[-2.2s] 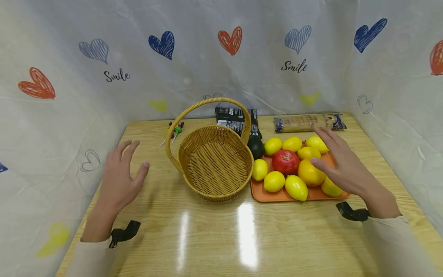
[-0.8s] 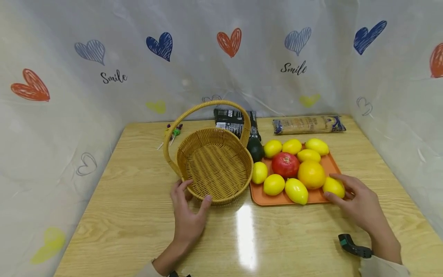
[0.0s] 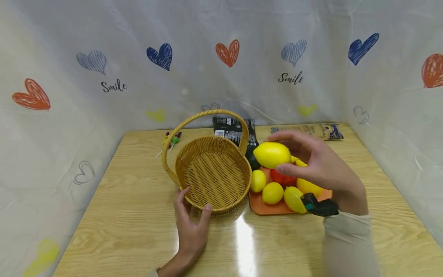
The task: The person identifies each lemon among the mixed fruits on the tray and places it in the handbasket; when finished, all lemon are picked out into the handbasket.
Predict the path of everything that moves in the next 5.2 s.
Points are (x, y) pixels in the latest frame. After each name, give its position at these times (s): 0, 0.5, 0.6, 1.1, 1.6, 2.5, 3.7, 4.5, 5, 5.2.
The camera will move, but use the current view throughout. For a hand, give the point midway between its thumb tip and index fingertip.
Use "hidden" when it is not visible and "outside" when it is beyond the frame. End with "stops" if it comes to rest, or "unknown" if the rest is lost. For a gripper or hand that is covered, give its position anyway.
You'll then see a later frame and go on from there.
yellow lemon: (272, 155) (234, 170) (231, 177) (210, 198) (196, 176) stops
yellow lemon: (315, 154) (315, 154) (315, 154) (315, 154) (315, 154) (314, 153) (268, 155) (220, 194) (205, 188) (205, 188)
right hand: (272, 155) (228, 171) (225, 177) (216, 191) (307, 137) (316, 151) (267, 155) (220, 194) (248, 192) (279, 192)

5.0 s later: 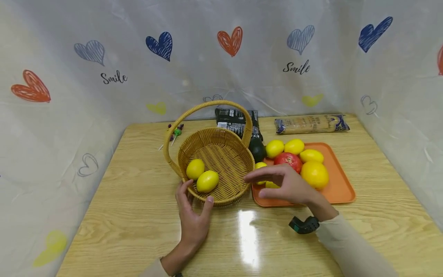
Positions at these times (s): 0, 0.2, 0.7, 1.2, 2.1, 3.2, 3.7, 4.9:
yellow lemon: (300, 192) (300, 192) (300, 192) (298, 189) (303, 177) (243, 175) (226, 191) (211, 195)
right hand: (252, 186) (283, 187) (315, 195) (294, 192) (305, 179) (240, 172) (220, 189) (323, 131)

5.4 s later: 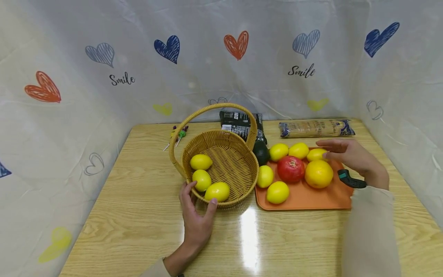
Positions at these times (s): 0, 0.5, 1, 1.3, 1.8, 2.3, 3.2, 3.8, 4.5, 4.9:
yellow lemon: (318, 155) (321, 149) (301, 147) (272, 163) (240, 185) (223, 192) (230, 177) stops
yellow lemon: (298, 151) (298, 151) (298, 151) (298, 151) (298, 151) (298, 151) (298, 151) (301, 152) (293, 144) (266, 163)
right hand: (318, 150) (321, 146) (301, 147) (270, 161) (234, 185) (223, 188) (292, 137) (300, 149) (291, 141) (263, 162)

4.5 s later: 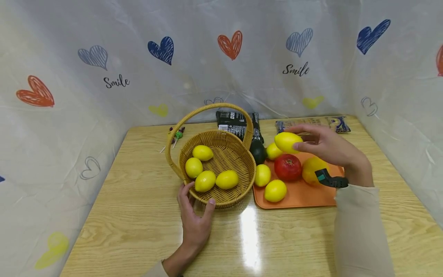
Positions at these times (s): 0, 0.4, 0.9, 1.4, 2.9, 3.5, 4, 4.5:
yellow lemon: (288, 142) (261, 162) (227, 191) (204, 188) stops
yellow lemon: (276, 191) (276, 191) (276, 191) hidden (292, 183) (248, 177) (228, 191) (228, 192)
right hand: (287, 140) (259, 161) (220, 191) (241, 187) (287, 184) (244, 177) (224, 189) (255, 142)

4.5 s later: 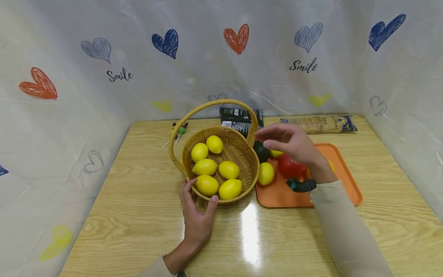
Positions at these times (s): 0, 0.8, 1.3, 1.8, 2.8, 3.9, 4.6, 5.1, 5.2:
yellow lemon: (277, 152) (279, 149) (280, 149) (288, 144) (244, 166) (244, 174) stops
yellow lemon: (266, 173) (266, 173) (266, 173) (266, 173) (266, 173) (272, 176) (270, 183) (279, 175) (278, 169)
right hand: (260, 140) (279, 144) (279, 145) (284, 142) (238, 167) (268, 179) (266, 187) (275, 173) (274, 167)

